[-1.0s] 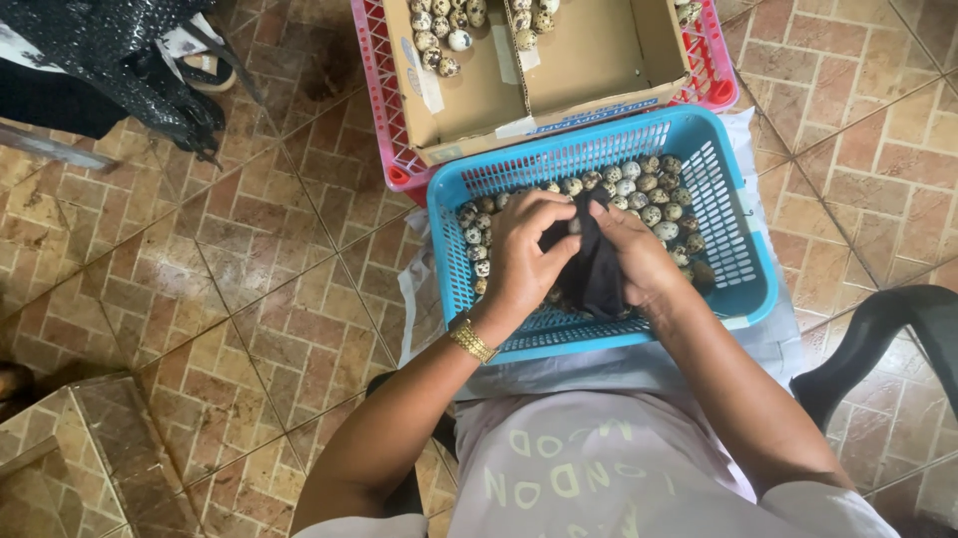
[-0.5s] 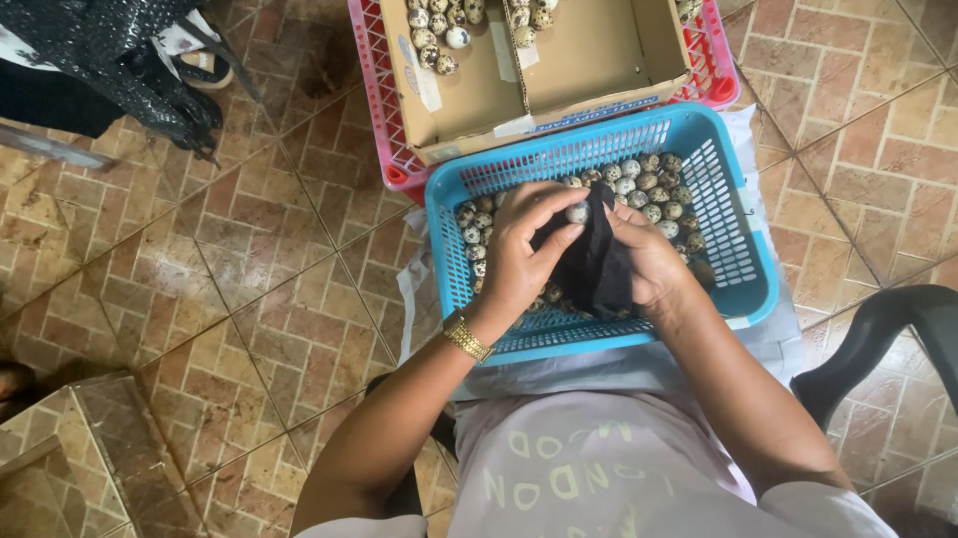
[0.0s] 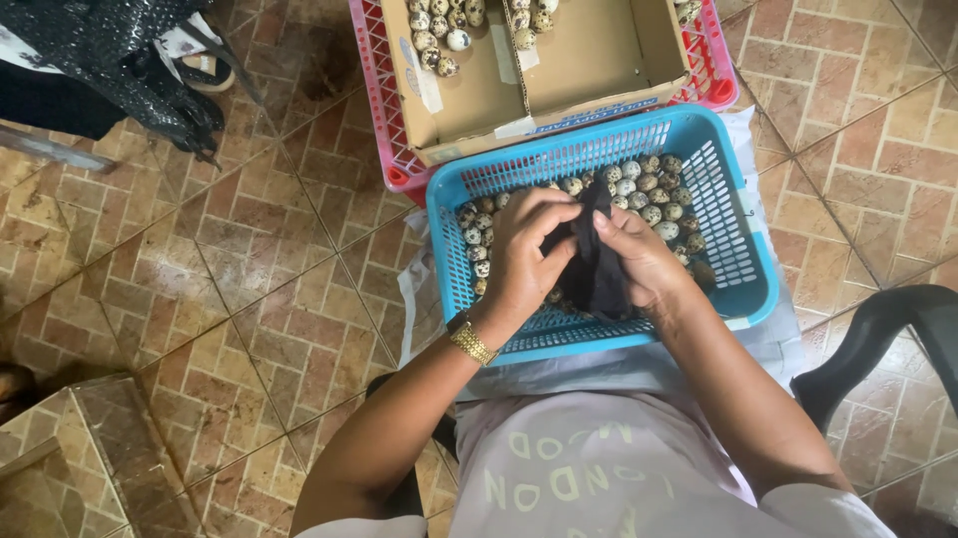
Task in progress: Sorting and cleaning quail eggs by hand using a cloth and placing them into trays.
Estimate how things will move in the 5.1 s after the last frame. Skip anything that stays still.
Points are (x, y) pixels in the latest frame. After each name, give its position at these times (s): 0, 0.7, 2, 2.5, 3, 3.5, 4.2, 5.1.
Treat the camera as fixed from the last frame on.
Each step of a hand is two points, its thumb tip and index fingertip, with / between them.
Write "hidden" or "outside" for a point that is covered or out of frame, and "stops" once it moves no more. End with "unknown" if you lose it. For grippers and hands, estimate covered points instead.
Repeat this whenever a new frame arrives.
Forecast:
black cloth: (594, 259) (593, 260) (591, 246) (615, 224) (615, 238) (606, 240) (601, 247) (600, 251)
left hand: (581, 234)/(580, 212) (572, 237)/(573, 219) (537, 177)/(551, 183) (539, 178)/(541, 168) (533, 176)/(538, 163) (559, 201)/(559, 172) (581, 240)/(554, 218) (569, 221)/(557, 208)
right hand: (593, 214)/(575, 215) (587, 207)/(569, 228) (638, 210)/(618, 190) (680, 208)/(650, 192) (707, 251)/(679, 239) (717, 263)/(692, 254) (709, 243)/(683, 238) (698, 250)/(676, 251)

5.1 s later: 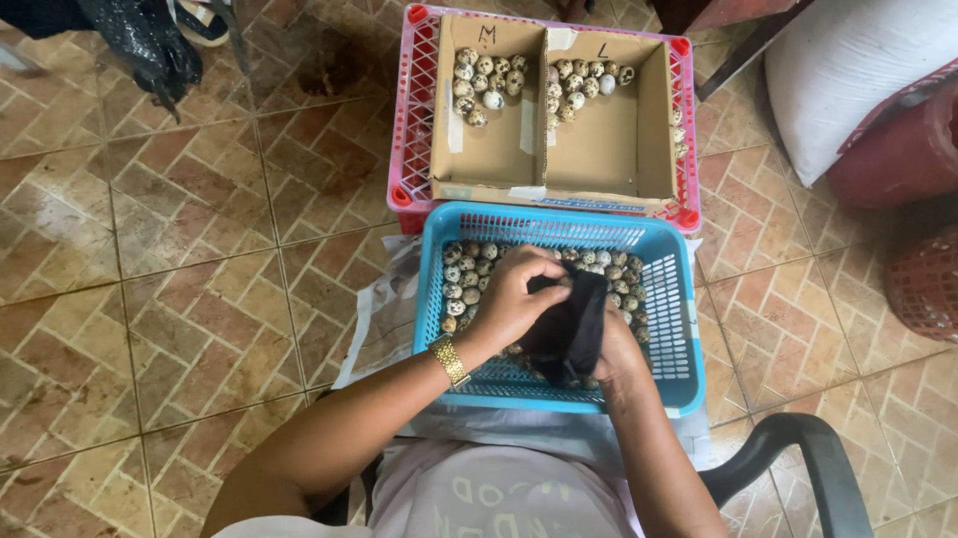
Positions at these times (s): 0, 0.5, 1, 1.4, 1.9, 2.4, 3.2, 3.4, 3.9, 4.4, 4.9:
pale speckled quail egg: hidden hidden hidden (583, 295) (577, 289) (570, 272) (559, 246) (562, 260) (564, 289) stops
left hand: (570, 293)/(561, 279) (571, 287)/(564, 277) (570, 287)/(563, 274) (586, 306)/(587, 288) (578, 300)/(583, 281) (568, 280)/(571, 262) (550, 239)/(559, 236) (562, 258)/(565, 238) (579, 313)/(576, 279) (577, 300)/(579, 274) (562, 293)/(565, 277)
right hand: (653, 347)/(634, 344) (649, 348)/(631, 346) (644, 349)/(626, 349) (639, 347)/(623, 352) (638, 343)/(622, 349) (635, 348)/(621, 357) (639, 346)/(625, 360) (639, 345)/(626, 361) (632, 347)/(621, 366) (579, 281)/(573, 308) (575, 280)/(568, 304)

